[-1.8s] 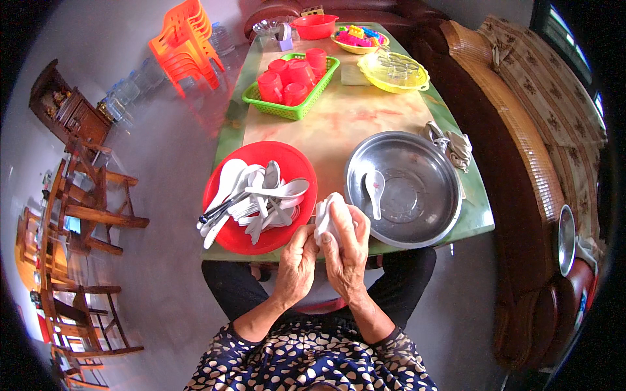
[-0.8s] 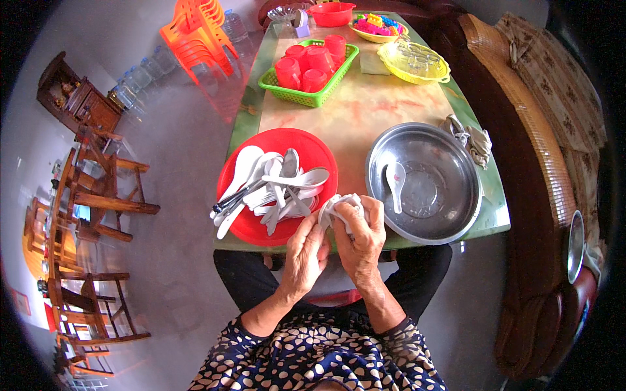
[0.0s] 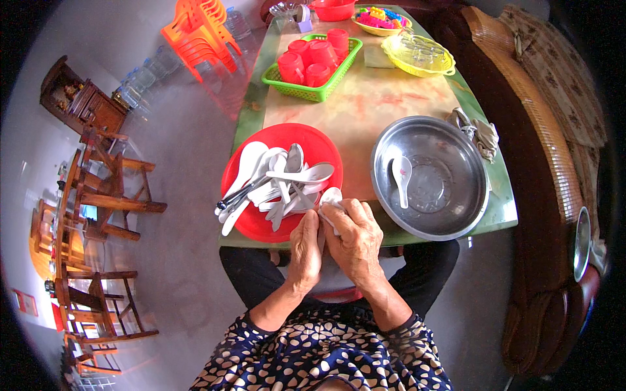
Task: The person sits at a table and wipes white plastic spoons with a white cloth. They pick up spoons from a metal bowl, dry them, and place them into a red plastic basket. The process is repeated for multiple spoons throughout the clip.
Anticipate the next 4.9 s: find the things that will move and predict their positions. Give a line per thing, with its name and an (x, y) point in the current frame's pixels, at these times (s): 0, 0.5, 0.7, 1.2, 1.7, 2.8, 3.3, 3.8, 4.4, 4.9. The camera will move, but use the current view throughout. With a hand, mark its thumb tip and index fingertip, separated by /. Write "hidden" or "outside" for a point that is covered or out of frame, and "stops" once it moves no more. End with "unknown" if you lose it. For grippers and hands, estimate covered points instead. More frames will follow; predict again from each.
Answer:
white cloth: (331, 213) (324, 249) (325, 226) (333, 228) (324, 209) (313, 248) (339, 213) (357, 215) (335, 225) (339, 227)
small white plastic spoon: (329, 205) (323, 212) (315, 211) (313, 219) (313, 215) (310, 211) (320, 211) (317, 213) (323, 237) (318, 242)
left hand: (307, 213)/(329, 214) (307, 215)/(325, 211) (300, 212)/(315, 202) (299, 215)/(313, 213) (302, 215)/(313, 202) (286, 208)/(312, 201) (316, 220)/(325, 215) (314, 219)/(317, 226) (319, 233)/(333, 238) (313, 228)/(331, 228)
right hand: (329, 222)/(328, 210) (324, 255)/(317, 240) (322, 238)/(320, 222) (334, 239)/(331, 226) (323, 218)/(323, 205) (313, 250)/(307, 236) (325, 218)/(339, 196) (357, 203)/(352, 193) (337, 204)/(325, 213) (336, 219)/(328, 218)

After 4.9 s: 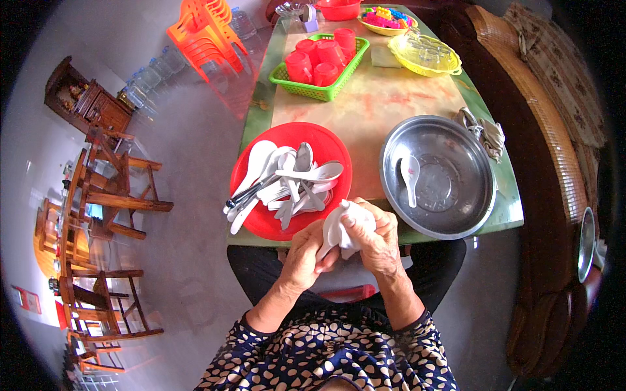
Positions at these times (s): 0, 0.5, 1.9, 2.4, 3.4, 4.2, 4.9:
white cloth: (348, 225) (351, 217) (323, 238) (336, 195) (319, 225) (341, 256) (368, 260)
small white plastic spoon: (328, 240) (325, 212) (317, 207) (324, 219) (310, 203) (296, 195) (298, 201)
left hand: (323, 226)/(340, 226) (315, 224)/(321, 214) (308, 216)/(317, 210) (309, 215)/(323, 206) (291, 215)/(314, 199) (291, 201)/(286, 187) (390, 200)/(385, 193)
right hand: (346, 217)/(338, 216) (347, 206)/(349, 192) (329, 251)/(329, 219) (331, 207)/(340, 192) (325, 240)/(325, 223) (342, 261)/(343, 251) (370, 263)/(368, 251)

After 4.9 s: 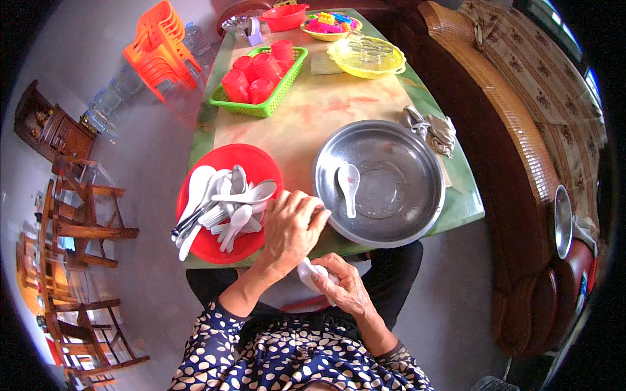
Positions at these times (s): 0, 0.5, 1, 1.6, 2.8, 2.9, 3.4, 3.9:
white cloth: (312, 275) (328, 270) (332, 270) (340, 270) (283, 239) (278, 228) (298, 224) (277, 227)
white soup spoon with red flower print: (349, 186) (354, 181) (364, 171) (345, 179) (295, 219) (291, 215) (282, 225) (281, 245)
left hand: (327, 214)/(320, 208) (345, 202)/(336, 190) (339, 184)/(337, 173) (334, 196)/(337, 208) (284, 256)/(295, 241) (281, 255)/(291, 239) (283, 254)/(286, 238) (277, 263)/(279, 254)
right hand: (314, 278)/(312, 266) (333, 273)/(328, 260) (336, 273)/(331, 261) (342, 275)/(341, 260) (294, 252)/(285, 240) (292, 243)/(282, 228) (290, 232)/(291, 216) (297, 234)/(288, 217)

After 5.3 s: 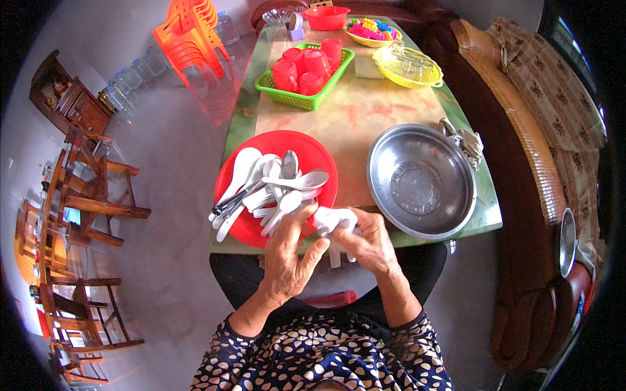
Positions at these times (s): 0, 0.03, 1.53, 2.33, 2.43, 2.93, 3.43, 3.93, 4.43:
white cloth: (334, 221) (328, 225) (318, 221) (317, 244) (318, 218) (305, 250) (305, 209) (304, 236) (310, 204)
white soup spoon with red flower print: (335, 246) (333, 249) (301, 212) (295, 221) (301, 223) (300, 218) (306, 223) (303, 221) (308, 213)
left hand: (327, 238)/(314, 213) (329, 234)/(318, 206) (291, 218)/(298, 200) (272, 205)/(298, 191) (277, 207)/(302, 193) (277, 209)/(303, 197) (288, 216)/(312, 201) (283, 215)/(302, 200) (291, 220)/(314, 200)
right hand: (333, 229)/(328, 220) (329, 233)/(325, 224) (325, 229)/(329, 207) (314, 254)/(315, 237) (323, 233)/(321, 213) (313, 266)/(303, 249) (314, 218)/(313, 203) (310, 258)/(306, 247) (320, 213)/(320, 199)

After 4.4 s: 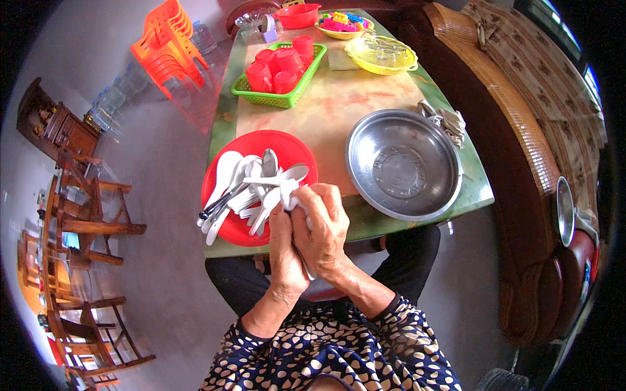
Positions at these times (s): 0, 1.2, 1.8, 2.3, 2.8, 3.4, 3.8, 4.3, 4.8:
white cloth: (291, 197) (311, 205) (302, 235) (293, 198) (288, 247) (274, 238) (202, 247) (126, 302) (131, 286)
white soup spoon with red flower print: (291, 207) (295, 220) (280, 218) (286, 228) (286, 219) (274, 250) (221, 268) (167, 284) (130, 292)
left hand: (275, 215)/(296, 194) (265, 208)/(286, 192) (286, 211)/(284, 199) (265, 225)/(287, 210) (263, 220)/(296, 201) (285, 269)/(297, 232) (207, 265)/(236, 240) (144, 313)/(137, 278) (132, 303)/(132, 284)
right hand: (302, 205)/(299, 192) (312, 210)/(309, 193) (300, 251)/(302, 234) (300, 219)/(297, 195) (301, 266)/(285, 242) (289, 253)/(273, 236) (221, 260)/(201, 247) (138, 311)/(123, 297) (144, 302)/(133, 289)

